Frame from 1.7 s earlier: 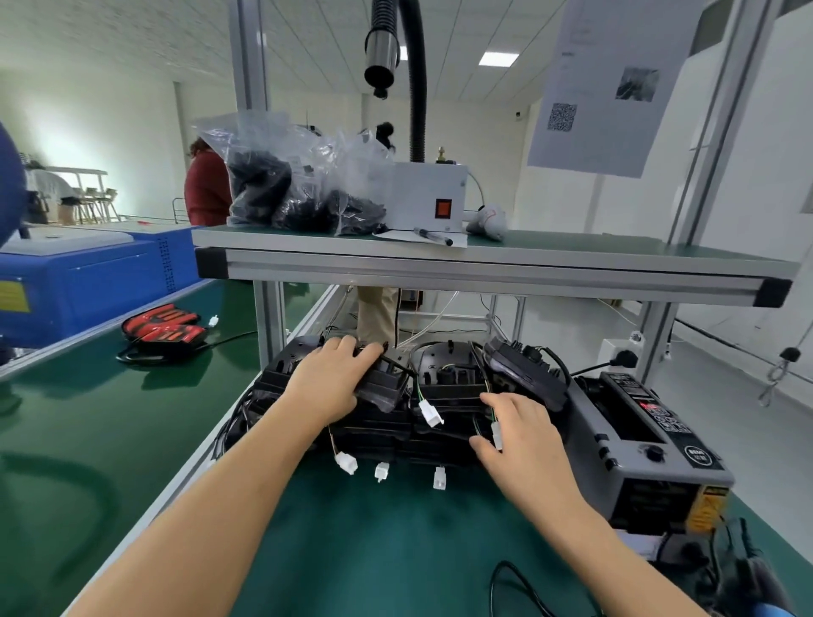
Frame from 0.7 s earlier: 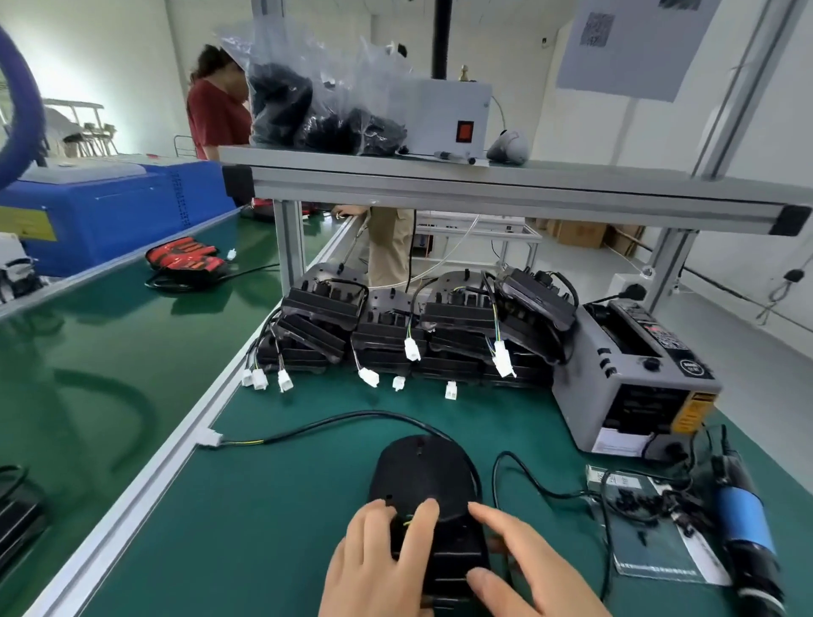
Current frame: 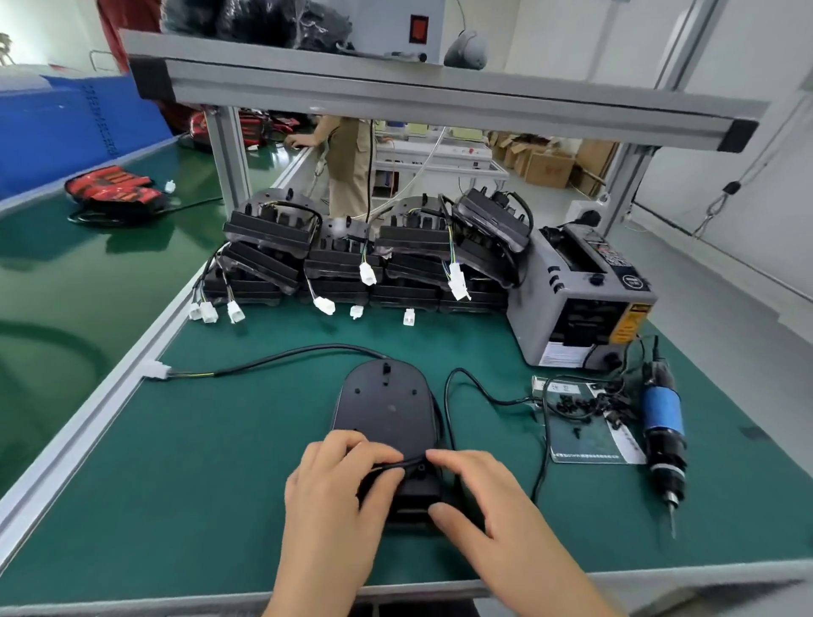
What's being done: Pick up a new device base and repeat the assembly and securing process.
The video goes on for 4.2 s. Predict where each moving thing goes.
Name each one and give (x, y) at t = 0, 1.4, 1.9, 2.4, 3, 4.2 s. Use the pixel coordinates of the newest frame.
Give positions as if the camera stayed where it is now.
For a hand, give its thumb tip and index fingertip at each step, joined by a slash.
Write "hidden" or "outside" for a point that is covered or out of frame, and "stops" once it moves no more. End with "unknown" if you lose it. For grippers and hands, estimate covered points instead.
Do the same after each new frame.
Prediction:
small black cable clip: hidden hidden hidden (545, 412) (445, 447) (415, 467)
left hand: (400, 476)/(406, 464) (397, 479)/(404, 466) (400, 476)/(408, 468) (408, 475)/(404, 459) (448, 455)/(440, 452) (397, 474)/(398, 463)
right hand: (425, 505)/(417, 457) (615, 407)/(615, 407) (598, 399)/(607, 410) (541, 418)/(528, 397) (445, 458)/(437, 441) (417, 475)/(428, 486)

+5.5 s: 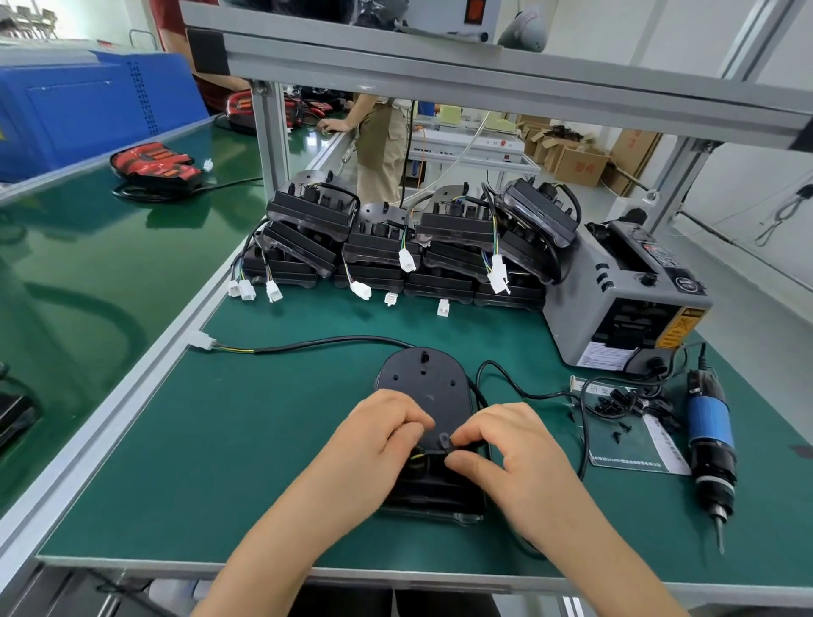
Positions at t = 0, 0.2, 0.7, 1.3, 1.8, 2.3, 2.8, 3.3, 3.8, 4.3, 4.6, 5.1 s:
small black cable clip: (445, 443) (442, 452) (444, 454) hidden hidden hidden hidden hidden hidden hidden (443, 471) (445, 475)
small black screw: hidden hidden hidden hidden hidden hidden (449, 450) (449, 455) (450, 457) (445, 458) (450, 464) (448, 467)
left hand: (420, 422)/(441, 429) (432, 458)/(444, 447) (446, 458)/(444, 448) (433, 445)/(439, 458) (437, 454)/(440, 473) (437, 449)/(433, 472) (433, 443)/(430, 464) (436, 443)/(439, 467) (437, 452)/(441, 471) (438, 469)/(445, 469) (434, 477)/(439, 470) (438, 481)/(444, 481)
right hand: (439, 455)/(446, 442) (439, 460)/(449, 452) (437, 471)/(450, 475) (547, 414)/(548, 423) (619, 427)/(622, 435) (557, 408)/(558, 410) (452, 453)/(455, 454) (454, 452)/(449, 452) (447, 464)/(453, 464) (440, 465)/(440, 460) (447, 468)/(449, 467) (442, 471)/(446, 469)

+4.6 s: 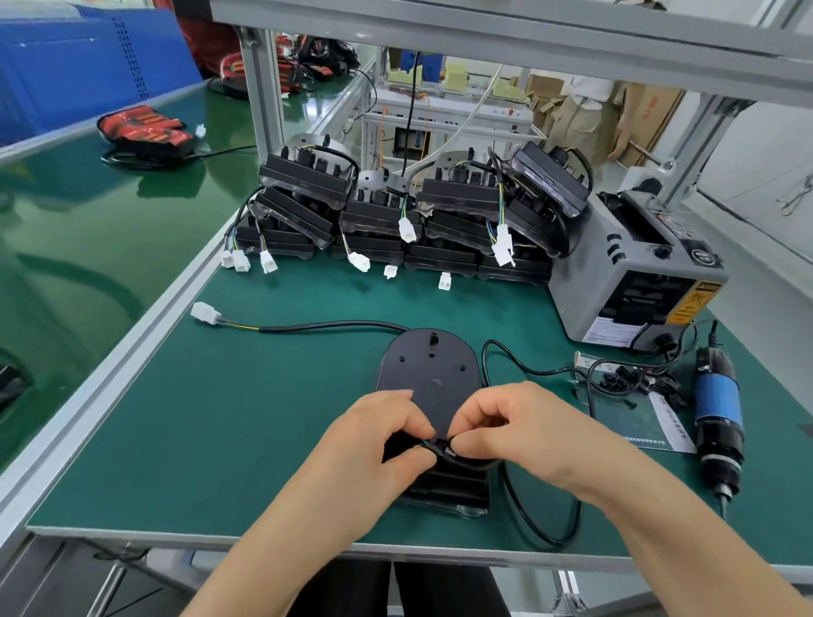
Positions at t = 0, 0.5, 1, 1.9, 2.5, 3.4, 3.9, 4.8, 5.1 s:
blue electric screwdriver: (718, 413) (718, 413) (718, 413) (718, 413) (717, 422) (710, 365) (577, 290) (549, 287) (538, 285)
left hand: (431, 453)/(437, 445) (436, 457)/(442, 458) (425, 470)/(433, 468) (407, 471)/(429, 466) (413, 475)/(427, 472) (405, 487)/(426, 476) (403, 479)/(428, 474) (408, 472)/(429, 472) (408, 472)/(429, 469)
right hand: (445, 444)/(448, 443) (440, 446)/(444, 444) (440, 450)/(442, 441) (445, 417)/(458, 420) (671, 391)/(711, 404) (709, 299)/(678, 315) (567, 230)/(563, 246) (532, 225)/(523, 229) (520, 230)/(514, 241)

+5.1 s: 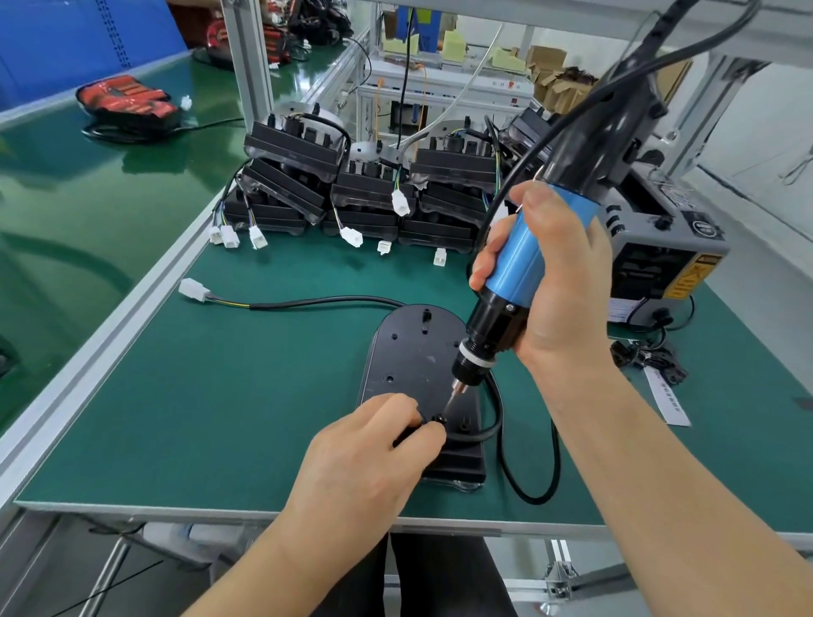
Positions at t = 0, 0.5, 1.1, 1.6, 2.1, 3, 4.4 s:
blue electric screwdriver: (531, 249) (521, 252) (733, 298) (738, 376) (714, 394) (726, 388) hidden
left hand: (401, 445)/(421, 442) (397, 446)/(423, 444) (392, 465)/(415, 455) (397, 467)/(418, 457) (396, 468)/(417, 457) (410, 463)/(423, 460) (417, 463)/(428, 457)
right hand: (515, 194)/(509, 207) (498, 198)/(488, 205) (711, 215)/(712, 234) (690, 332)/(738, 357) (659, 338)/(704, 354) (728, 355)/(739, 373) (646, 274)/(650, 274)

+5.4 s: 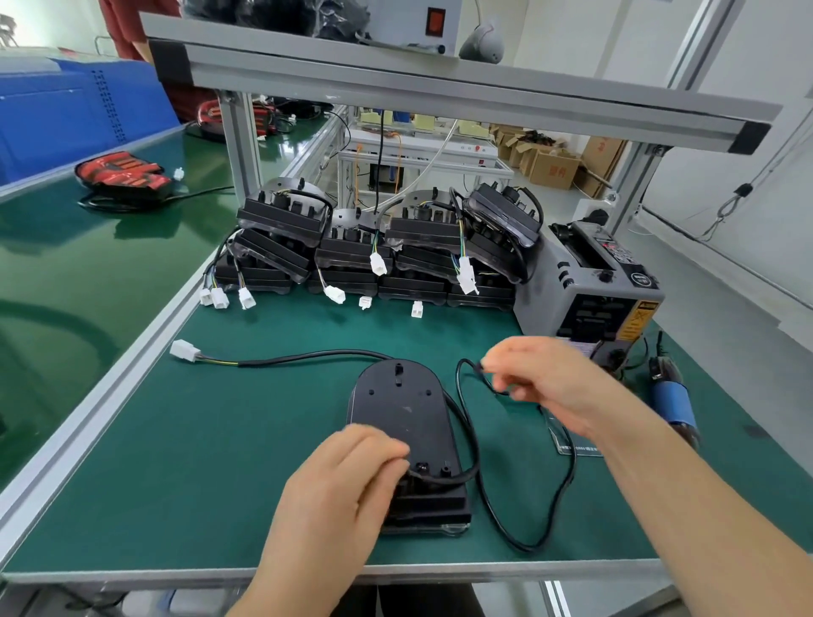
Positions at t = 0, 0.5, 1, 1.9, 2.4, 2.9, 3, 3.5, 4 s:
small piece of black tape: (483, 370) (367, 431) stops
left hand: (398, 457)/(405, 458) (357, 450)/(357, 407) (358, 448)/(356, 404) (318, 501)/(357, 454) (324, 508)/(366, 440) (323, 484)/(374, 434) (315, 417)/(358, 381) (262, 392)/(257, 400) (379, 442)/(387, 433)
right hand: (478, 365)/(488, 374) (369, 420)/(377, 426) (369, 421)/(377, 434) (367, 421)/(380, 429) (392, 407)/(377, 414) (406, 401)/(388, 408) (422, 397)/(413, 402) (425, 531)/(405, 429) (419, 473)/(399, 418)

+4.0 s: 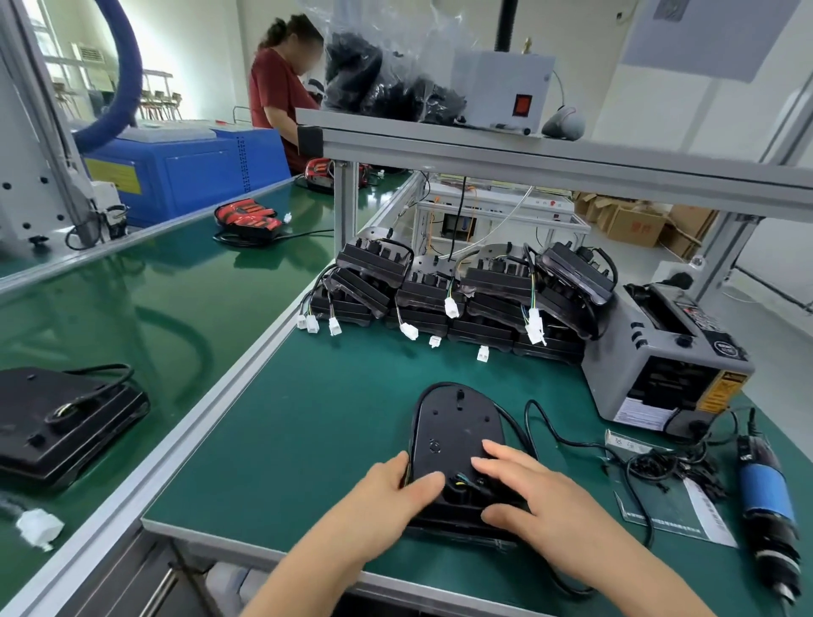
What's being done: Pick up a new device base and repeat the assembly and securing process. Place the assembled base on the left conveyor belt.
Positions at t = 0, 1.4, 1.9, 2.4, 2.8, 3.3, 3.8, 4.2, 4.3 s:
black device base with cable: (460, 461) hidden hidden (146, 349) stops
black device base with cable: (578, 272) (578, 272) (578, 272) (578, 272) (578, 272) (569, 266) (533, 304) (448, 453) (443, 461)

